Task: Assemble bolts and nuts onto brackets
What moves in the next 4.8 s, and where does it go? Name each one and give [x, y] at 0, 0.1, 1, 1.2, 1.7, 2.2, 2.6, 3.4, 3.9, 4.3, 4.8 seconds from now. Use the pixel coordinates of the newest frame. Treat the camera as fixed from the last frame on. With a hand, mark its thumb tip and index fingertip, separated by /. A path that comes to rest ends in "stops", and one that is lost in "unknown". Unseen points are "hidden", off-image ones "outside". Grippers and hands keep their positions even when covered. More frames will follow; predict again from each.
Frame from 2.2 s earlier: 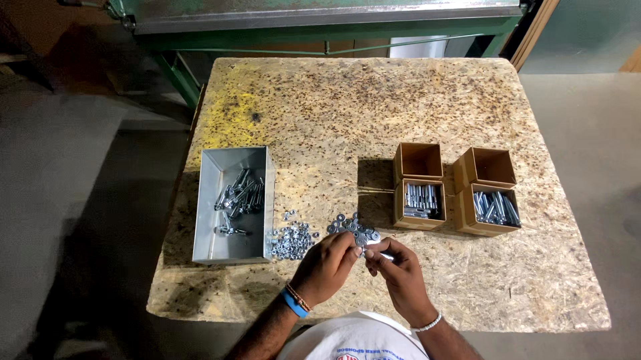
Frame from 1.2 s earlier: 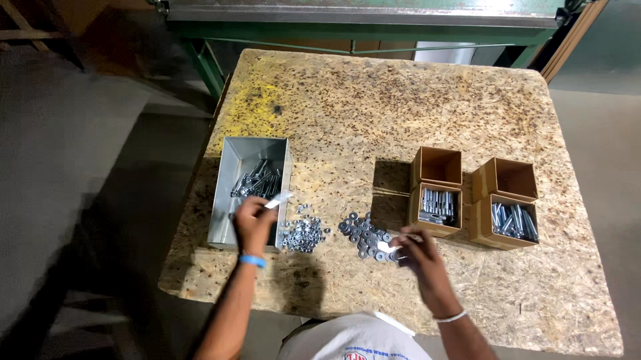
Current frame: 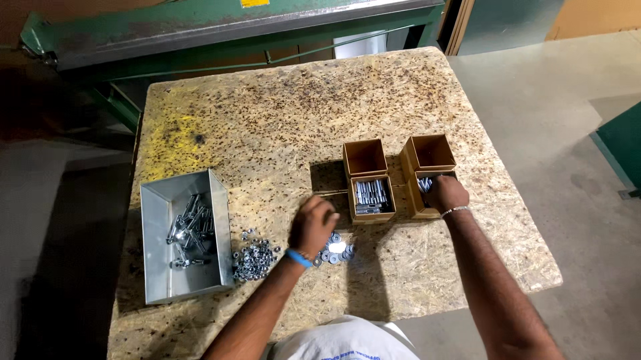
steel bolt: hidden hidden [418, 245] [397, 249] [353, 265] [354, 283] [386, 284] [349, 273] [338, 263] stops
metal sleeve: hidden hidden [362, 187] [345, 204] [328, 269] hidden hidden hidden hidden hidden hidden
left hand: [335, 214]/[332, 213] [350, 212]/[347, 209] [370, 194]/[371, 182] [351, 209]/[348, 201] [343, 272]/[343, 260] [359, 291]/[352, 270] [355, 252]/[348, 246] [331, 266]/[332, 266] [280, 266]/[279, 252] [277, 258]/[275, 257] [311, 272]/[311, 261]
right hand: [428, 196]/[434, 191] [426, 195]/[435, 191] [432, 248]/[417, 240] [400, 251]/[395, 248] [359, 265]/[361, 270] [357, 275]/[349, 274] [384, 276]/[384, 279] [344, 264]/[344, 268] [337, 258]/[338, 263] [337, 257]/[337, 259] [331, 264]/[334, 269]

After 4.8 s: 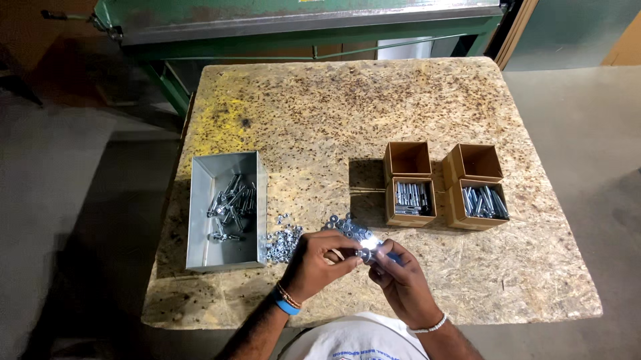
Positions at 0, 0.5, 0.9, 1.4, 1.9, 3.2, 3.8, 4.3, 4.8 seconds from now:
steel bolt: [382, 257] [382, 253] [381, 250] [381, 249] [377, 249] [214, 209] hidden hidden hidden
steel bolt: hidden hidden hidden hidden hidden hidden hidden [498, 227] [477, 242]
left hand: [360, 258]/[362, 247] [363, 256]/[363, 246] [364, 249]/[362, 244] [361, 252]/[359, 234] [353, 247]/[348, 249] [237, 218]/[232, 217] [375, 202]/[371, 202] [413, 205]/[414, 210] [409, 205]/[419, 188]
right hand: [378, 254]/[380, 259] [376, 252]/[378, 257] [375, 249]/[375, 250] [375, 247]/[377, 251] [370, 248]/[373, 251] [498, 211]/[505, 210] [475, 207]/[486, 208] [522, 236]/[511, 241] [479, 255]/[460, 238]

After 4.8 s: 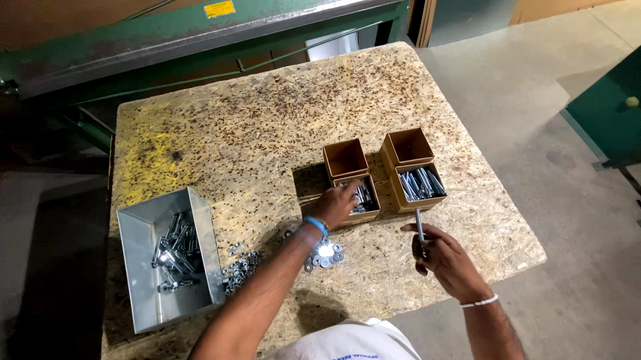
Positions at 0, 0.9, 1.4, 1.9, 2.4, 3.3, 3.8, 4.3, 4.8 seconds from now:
steel bolt: [420, 231] [345, 270] [348, 275] [366, 275] [360, 275] [335, 270] [335, 265] [325, 272] [326, 268]
flat steel washer: hidden hidden hidden hidden hidden [327, 263] [329, 261] [318, 271] [313, 271]
left hand: [357, 206]/[362, 187] [334, 278]/[334, 267] [321, 266]/[315, 254] [314, 269]/[306, 267] [306, 272]/[308, 266] [276, 265]/[272, 257] [288, 254]/[285, 251] [306, 279]/[310, 268] [307, 278]/[307, 268]
right hand: [424, 244]/[405, 230] [345, 270]/[346, 275] [348, 272]/[348, 276] [362, 265]/[362, 266] [356, 267]/[357, 269] [331, 262]/[334, 264] [339, 263]/[342, 266] [326, 269]/[328, 272] [321, 267]/[324, 270]

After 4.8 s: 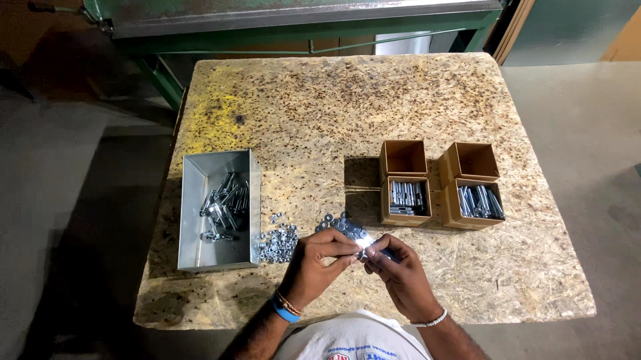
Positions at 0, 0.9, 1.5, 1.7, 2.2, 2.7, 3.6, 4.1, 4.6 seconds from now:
steel bolt: [377, 253] [376, 250] [377, 254] [370, 259] [327, 260] [209, 210] hidden hidden hidden
steel bolt: hidden hidden hidden hidden hidden hidden hidden [485, 185] [488, 208]
flat steel washer: [363, 253] [360, 249] [358, 253] [355, 260] [312, 259] hidden hidden hidden hidden
left hand: [356, 258]/[360, 248] [355, 253]/[352, 232] [352, 250]/[348, 252] [346, 258]/[345, 258] [316, 264]/[318, 251] [214, 226]/[220, 220] [346, 217]/[355, 217] [415, 206]/[408, 199] [419, 190]/[419, 199]
right hand: [370, 252]/[372, 255] [367, 250]/[369, 252] [365, 252]/[367, 254] [361, 255]/[363, 259] [353, 249]/[350, 245] [427, 225]/[428, 223] [482, 200]/[487, 202] [498, 185]/[500, 198] [506, 221]/[490, 211]

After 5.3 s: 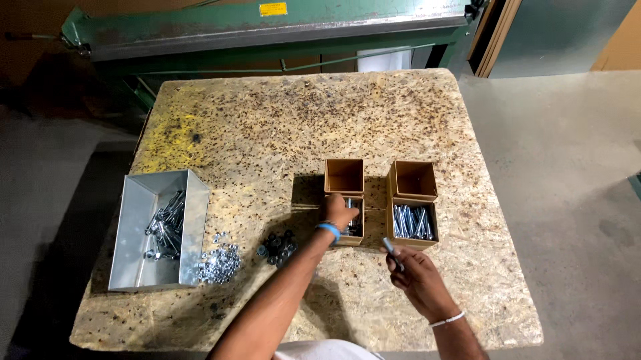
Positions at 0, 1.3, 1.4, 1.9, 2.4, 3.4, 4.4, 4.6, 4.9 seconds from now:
steel bolt: [393, 254] [344, 253] [339, 259] [341, 262] [335, 277] [271, 310] [285, 284] [277, 286] [276, 286]
flat steel washer: hidden hidden hidden hidden hidden [269, 304] [281, 282] [275, 284] [266, 284]
left hand: [357, 214]/[348, 212] [339, 253]/[335, 243] [340, 264]/[339, 250] [296, 279]/[292, 274] [296, 276]/[296, 274] [238, 306]/[242, 293] [258, 279]/[260, 272] [262, 289]/[264, 278] [259, 287]/[260, 275]
right hand: [398, 254]/[386, 257] [352, 251]/[345, 252] [345, 254]/[335, 248] [341, 258]/[341, 261] [338, 272]/[336, 274] [272, 305]/[273, 305] [288, 286]/[286, 287] [279, 284]/[279, 286] [273, 285]/[274, 286]

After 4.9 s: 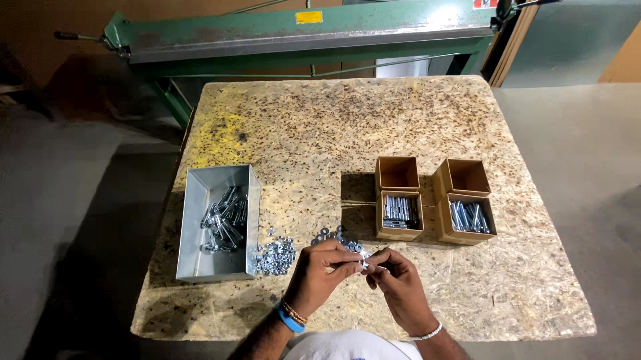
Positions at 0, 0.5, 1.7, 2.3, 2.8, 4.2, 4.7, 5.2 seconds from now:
steel bolt: [376, 266] [369, 261] [319, 270] [299, 269] hidden hidden hidden hidden
steel bolt: hidden hidden hidden hidden hidden [510, 244] [445, 247] [451, 259]
left hand: [363, 266]/[362, 255] [358, 268]/[359, 243] [311, 261]/[311, 263] [287, 265]/[286, 269] [231, 240]/[226, 235] [398, 220]/[401, 207] [391, 209]/[392, 207] [398, 217]/[397, 207]
right hand: [369, 266]/[369, 267] [366, 261]/[366, 262] [325, 266]/[324, 270] [322, 259]/[315, 255] [447, 220]/[447, 221] [513, 235]/[507, 233] [447, 251]/[448, 249] [456, 264]/[455, 263]

